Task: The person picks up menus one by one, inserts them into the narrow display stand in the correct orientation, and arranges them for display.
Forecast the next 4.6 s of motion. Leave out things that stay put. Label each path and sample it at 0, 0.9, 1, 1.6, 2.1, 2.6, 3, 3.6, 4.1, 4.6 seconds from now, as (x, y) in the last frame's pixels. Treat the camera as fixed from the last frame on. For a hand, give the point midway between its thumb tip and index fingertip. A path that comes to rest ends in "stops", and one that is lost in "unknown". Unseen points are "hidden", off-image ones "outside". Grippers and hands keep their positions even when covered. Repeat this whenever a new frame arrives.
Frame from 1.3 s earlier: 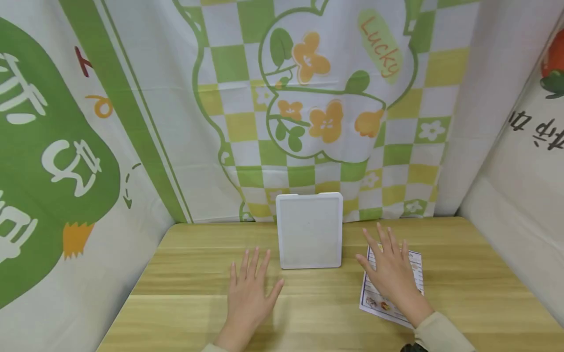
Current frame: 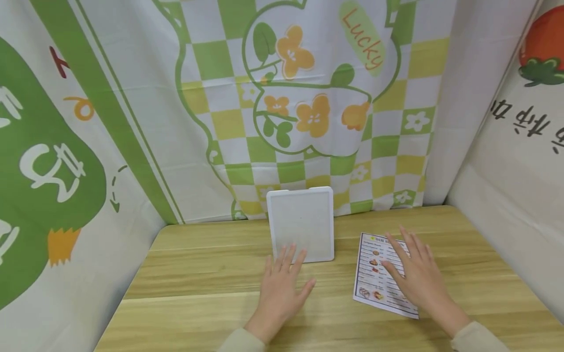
right hand: (375, 245) (385, 256) (387, 259) (391, 267) (391, 277) (391, 287) (393, 291) (394, 290) (396, 284) (399, 269)

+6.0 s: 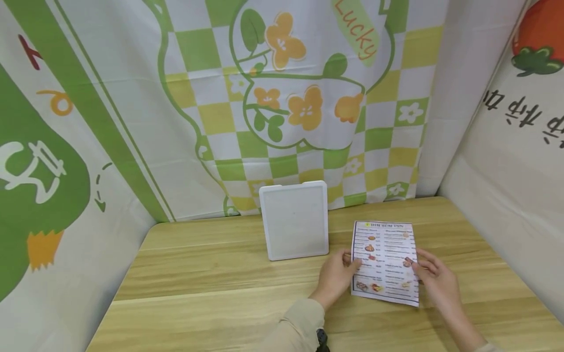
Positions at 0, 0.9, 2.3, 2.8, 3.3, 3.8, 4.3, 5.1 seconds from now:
printed dim sum menu sheet: (384, 262) (371, 245) (328, 211) (311, 196) (306, 186) (299, 170) (293, 151) (287, 137)
left hand: (347, 255) (333, 242) (289, 222) (274, 210) (268, 198) (261, 182) (258, 165) (252, 155)
right hand: (404, 254) (395, 245) (351, 215) (336, 200) (330, 186) (321, 171) (317, 155) (310, 144)

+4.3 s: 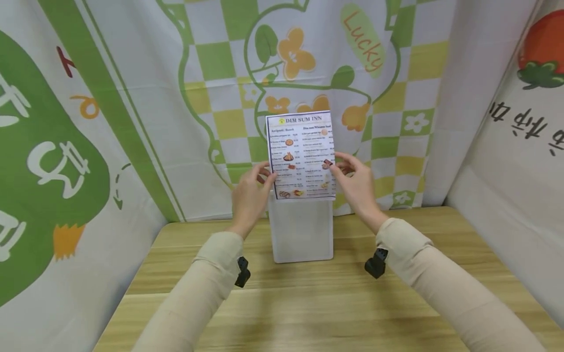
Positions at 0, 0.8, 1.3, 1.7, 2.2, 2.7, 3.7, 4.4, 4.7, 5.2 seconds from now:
printed dim sum menu sheet: (301, 156) (296, 143) (294, 145) (293, 147) (295, 154) (297, 164) (298, 181) (299, 191) (299, 194) (300, 203)
left hand: (267, 169) (262, 159) (262, 161) (261, 163) (262, 168) (266, 176) stops
right hand: (324, 161) (317, 149) (316, 151) (315, 153) (315, 161) (316, 169) stops

